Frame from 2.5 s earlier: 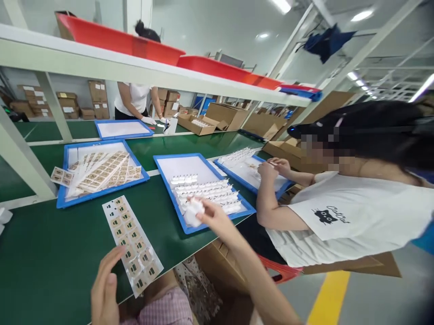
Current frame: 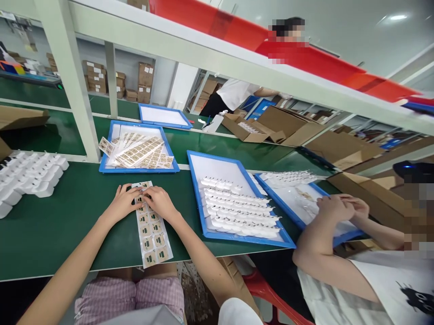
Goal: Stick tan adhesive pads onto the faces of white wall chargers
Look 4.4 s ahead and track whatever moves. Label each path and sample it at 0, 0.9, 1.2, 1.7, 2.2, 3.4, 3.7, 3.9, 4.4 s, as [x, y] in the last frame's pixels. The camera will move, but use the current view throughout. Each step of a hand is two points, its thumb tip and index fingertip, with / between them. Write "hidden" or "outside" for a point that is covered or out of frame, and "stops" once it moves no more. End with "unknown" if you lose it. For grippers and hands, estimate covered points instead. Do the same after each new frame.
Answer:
tan adhesive pad: hidden hidden [146, 195] [155, 188] [151, 193] [166, 277] [178, 258] [192, 249] [195, 242]
white wall charger: hidden hidden hidden hidden [33, 188] [151, 269] [161, 264] [174, 283] [168, 285]
left hand: [143, 203]/[145, 194] [143, 203]/[144, 192] [144, 205]/[145, 191] [121, 194]/[118, 178] [48, 189]/[38, 185] [163, 285]/[161, 247] [165, 290]/[162, 244] [185, 310]/[169, 264] [182, 303]/[173, 267]
right hand: [144, 197]/[142, 198] [145, 194]/[144, 197] [148, 196]/[147, 201] [160, 188]/[160, 192] [153, 193]/[155, 196] [171, 271]/[175, 289] [180, 260]/[183, 281] [191, 255]/[193, 275] [193, 251]/[195, 272]

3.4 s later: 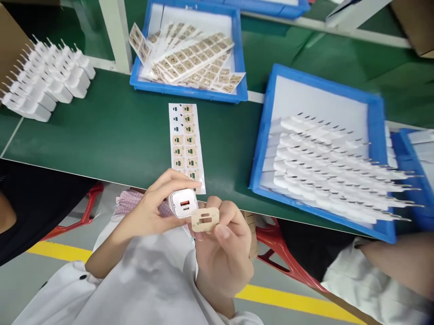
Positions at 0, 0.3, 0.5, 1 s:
tan adhesive pad: [205, 219] [225, 204] [252, 200] [271, 196]
white wall charger: [182, 203] [198, 203] [210, 225] [201, 222]
left hand: [194, 221]/[202, 186] [197, 227]/[203, 182] [217, 250]/[209, 206] [214, 242]/[212, 209]
right hand: [216, 218]/[214, 234] [229, 208]/[223, 228] [249, 207]/[241, 227] [261, 206]/[253, 229]

